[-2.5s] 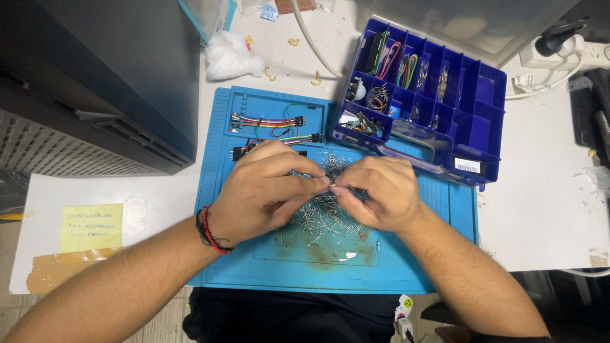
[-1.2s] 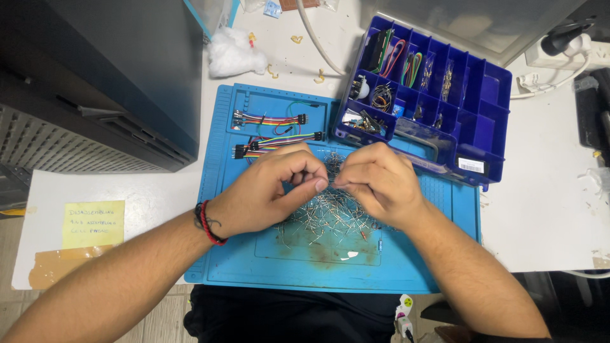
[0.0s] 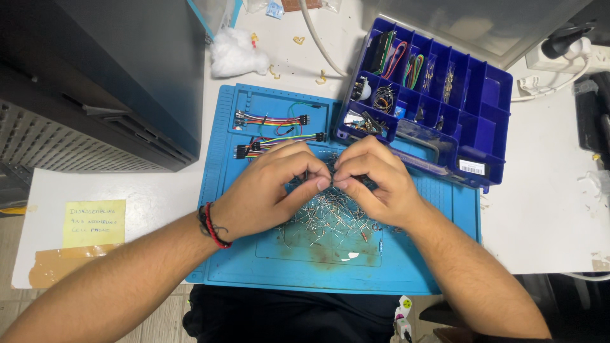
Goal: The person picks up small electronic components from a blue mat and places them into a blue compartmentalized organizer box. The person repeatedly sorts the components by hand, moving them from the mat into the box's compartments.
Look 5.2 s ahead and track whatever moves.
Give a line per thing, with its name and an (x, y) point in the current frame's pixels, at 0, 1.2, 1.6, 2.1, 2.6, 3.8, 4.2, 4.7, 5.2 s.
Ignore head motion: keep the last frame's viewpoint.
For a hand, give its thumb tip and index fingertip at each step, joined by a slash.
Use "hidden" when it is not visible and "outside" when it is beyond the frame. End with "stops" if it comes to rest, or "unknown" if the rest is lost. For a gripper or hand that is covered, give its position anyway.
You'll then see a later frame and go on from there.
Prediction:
small resistor with thin leads: (332, 181) (332, 181) (337, 172) (343, 160) (348, 148) hidden hidden hidden hidden
left hand: (326, 181)/(327, 183) (324, 183)/(329, 181) (326, 181)/(329, 180) (323, 182)/(327, 181) (322, 174)/(329, 164) (268, 153)/(267, 155) (281, 153)/(282, 158) (302, 154)/(299, 155) (319, 173)/(315, 171)
right hand: (335, 178)/(334, 178) (333, 180)/(333, 178) (328, 195)/(342, 141) (315, 196)/(325, 149) (333, 173)/(355, 123) (401, 121)/(413, 125) (380, 137)/(388, 132) (345, 162)/(349, 147) (331, 171)/(330, 169)

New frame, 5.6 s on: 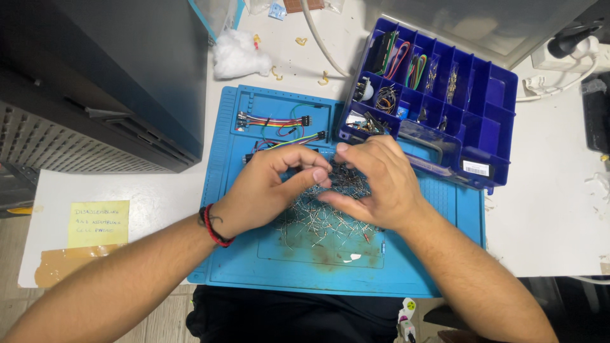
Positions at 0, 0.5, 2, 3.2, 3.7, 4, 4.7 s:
multicolored ribbon jumper cable: (292, 141) (292, 141) (292, 141) (282, 110) (288, 103) (276, 90) (270, 111)
red jumper wire: hidden hidden hidden (302, 138) (287, 136) (305, 105) (317, 121)
left hand: (323, 171)/(330, 171) (324, 175)/(332, 170) (286, 128)/(281, 112) (262, 126)/(258, 132) (273, 120)/(273, 117) (255, 108)/(255, 105) (319, 167)/(322, 160)
right hand: (323, 193)/(339, 145) (317, 197)/(330, 148) (431, 99)/(449, 144) (318, 177)/(322, 164) (308, 177)/(306, 142) (327, 168)/(331, 125) (351, 154)/(349, 135)

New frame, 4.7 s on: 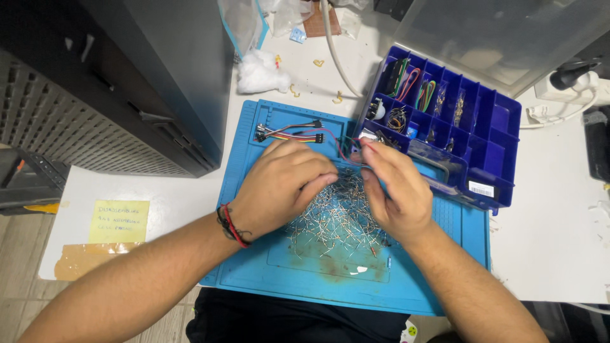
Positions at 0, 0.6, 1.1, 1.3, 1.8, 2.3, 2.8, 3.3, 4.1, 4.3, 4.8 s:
red jumper wire: (333, 136) (335, 179) (395, 183) (360, 169) (340, 153) (344, 163) (340, 184) (326, 163) (338, 196) (338, 188) (344, 186)
left hand: (333, 179)/(335, 172) (323, 160)/(334, 151) (288, 133)/(290, 130) (309, 154)/(320, 135) (321, 167)/(343, 187) (326, 191)/(338, 177) (314, 177)/(343, 167) (325, 171)/(345, 157) (332, 200)/(341, 192) (333, 199)/(338, 179) (333, 183)/(342, 179)
right hand: (363, 168)/(362, 150) (366, 178)/(362, 181) (425, 167)/(414, 175) (396, 167)/(388, 165) (371, 161)/(364, 158) (364, 159)/(364, 155) (358, 197)/(357, 204) (341, 185)/(340, 186) (341, 195)/(347, 192) (345, 189)/(350, 190) (353, 178)/(346, 180)

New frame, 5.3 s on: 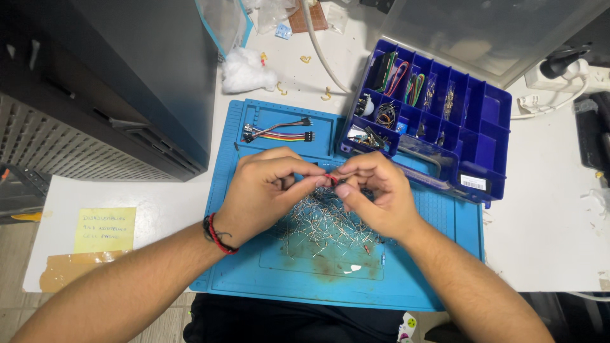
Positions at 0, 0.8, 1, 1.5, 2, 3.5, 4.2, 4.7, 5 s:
red jumper wire: (333, 178) (355, 153) (388, 121) (391, 111) (383, 110) (386, 116) stops
green jumper wire: hidden hidden hidden hidden hidden (319, 171) (340, 168) (318, 220) (367, 205)
left hand: (318, 178)/(322, 172) (321, 180)/(328, 154) (317, 176)/(323, 157) (298, 156)/(303, 150) (287, 147)/(297, 141) (309, 168)/(306, 183) (317, 211)/(327, 211) (295, 150)/(304, 135) (319, 201)/(332, 207)
right hand: (341, 187)/(342, 170) (367, 152)/(366, 149) (403, 113)/(400, 113) (406, 103)/(401, 102) (383, 134)/(379, 122) (335, 185)/(324, 177) (365, 154)/(360, 141) (309, 245)/(298, 236) (348, 220)/(335, 212)

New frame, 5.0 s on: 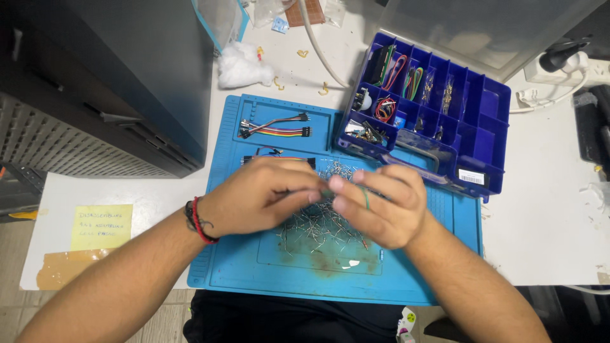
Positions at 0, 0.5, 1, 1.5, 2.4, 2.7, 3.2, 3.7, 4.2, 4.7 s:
green jumper wire: (364, 198) (320, 177) (324, 166) (330, 174) (329, 181) (328, 184) (327, 178) (327, 177) (328, 174) (327, 179)
left hand: (315, 194)/(329, 200) (317, 187)/(331, 181) (314, 174)/(332, 160) (313, 183)/(333, 176) (316, 186)/(328, 173) (319, 187)/(331, 184) (320, 182)/(326, 174) (319, 179)/(328, 176) (316, 175)/(324, 170) (319, 180)/(331, 175)
right hand: (346, 213)/(333, 206) (331, 169)/(331, 153) (329, 192)/(334, 197) (334, 187)/(334, 193) (330, 188)/(334, 184) (330, 183)/(333, 183) (330, 179)/(331, 183) (340, 165)/(334, 165) (329, 176)/(334, 161) (327, 187)/(334, 181)

